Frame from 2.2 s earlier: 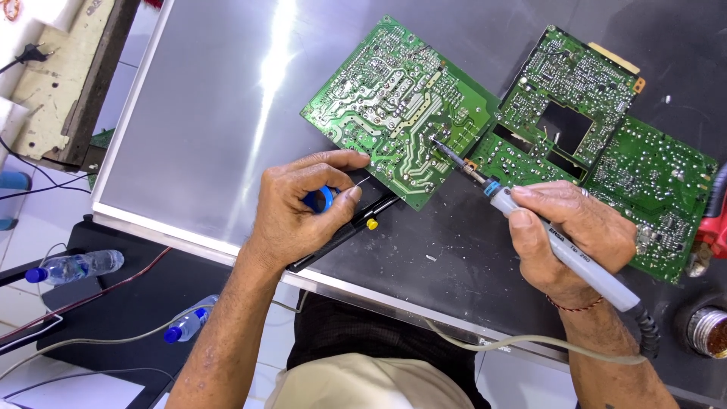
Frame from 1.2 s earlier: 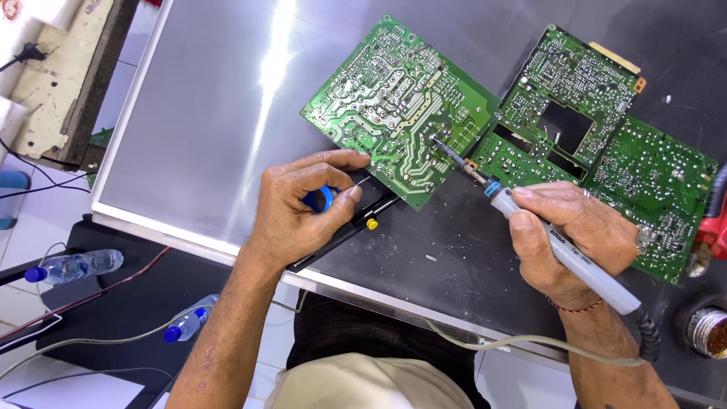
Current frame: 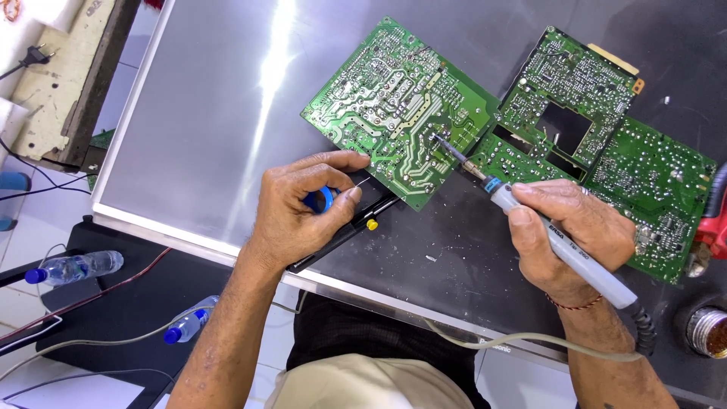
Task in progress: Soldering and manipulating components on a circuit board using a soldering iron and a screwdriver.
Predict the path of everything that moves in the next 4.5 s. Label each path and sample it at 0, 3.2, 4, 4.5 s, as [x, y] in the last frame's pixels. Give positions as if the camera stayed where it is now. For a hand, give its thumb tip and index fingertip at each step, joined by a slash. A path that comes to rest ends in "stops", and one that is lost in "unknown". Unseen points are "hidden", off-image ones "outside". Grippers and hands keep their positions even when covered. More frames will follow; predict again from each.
grey soldering iron: [542, 228] [584, 215] [602, 172] [584, 189]
blue spool of solder wire: [320, 200] [319, 205] [412, 96] [417, 112]
left hand: [357, 188]/[351, 201] [388, 225]/[370, 235] [426, 114]/[419, 122] [417, 123]/[417, 137]
right hand: [518, 204]/[517, 192] [572, 190]/[563, 178] [607, 155]/[596, 148] [576, 169]/[569, 159]

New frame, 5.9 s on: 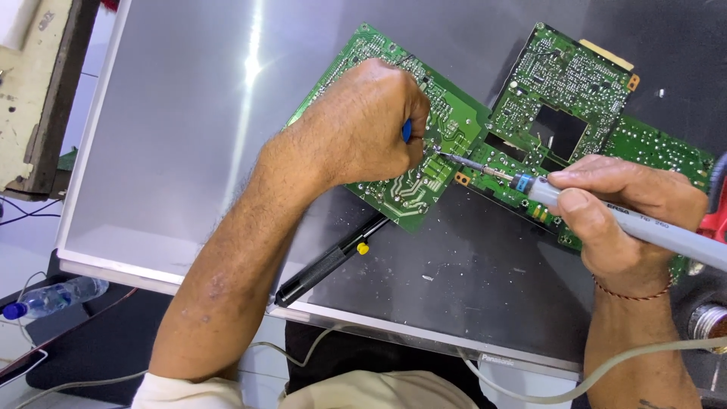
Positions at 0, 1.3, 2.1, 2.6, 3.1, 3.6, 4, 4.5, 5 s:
grey soldering iron: [584, 207] [584, 205] [584, 207] [600, 205] [589, 208] stops
right hand: [564, 188]/[557, 175] [567, 186]/[558, 174] [569, 188]/[562, 178] [590, 183]/[588, 172] [572, 184]/[562, 175] [569, 188]/[559, 177] [569, 187]/[560, 175] [570, 188]/[561, 178] [572, 180]/[568, 173]

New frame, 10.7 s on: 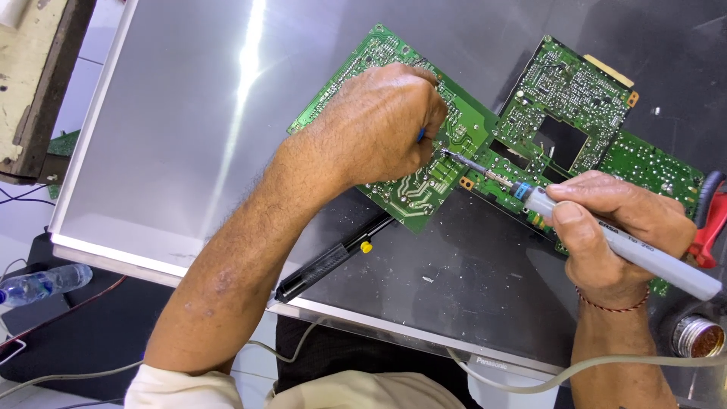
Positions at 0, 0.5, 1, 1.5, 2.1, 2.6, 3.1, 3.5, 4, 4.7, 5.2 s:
blue spool of solder wire: [421, 134] [414, 121] [413, 120] [414, 121] [414, 123] [415, 125] [416, 125] [419, 126] [418, 128] [413, 118] [404, 122]
left hand: [409, 139]/[413, 148] [407, 130]/[411, 139] [407, 130]/[411, 138] [403, 130]/[409, 137] [404, 129]/[410, 136] [404, 132]/[409, 137] [404, 131]/[407, 139] [408, 132]/[410, 141] [411, 132]/[415, 143] [417, 131]/[426, 134] [405, 133]/[414, 145]

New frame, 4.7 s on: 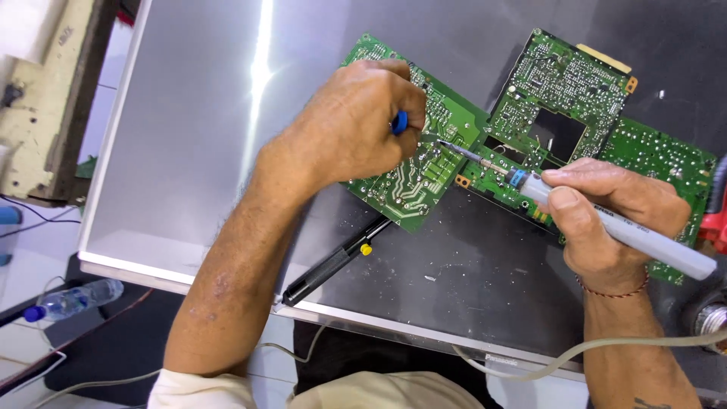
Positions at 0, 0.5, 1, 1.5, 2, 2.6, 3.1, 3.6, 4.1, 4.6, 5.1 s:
left hand: [405, 134]/[414, 136] [394, 137]/[403, 148] [402, 133]/[413, 133] [403, 130]/[411, 135] [414, 129]/[417, 137] [410, 132]/[416, 134] [405, 131]/[411, 137] stops
right hand: [559, 187]/[551, 174] [556, 182]/[546, 172] [558, 173]/[546, 165] [560, 173]/[549, 162] [557, 174]/[546, 165] [549, 190]/[539, 180] stops

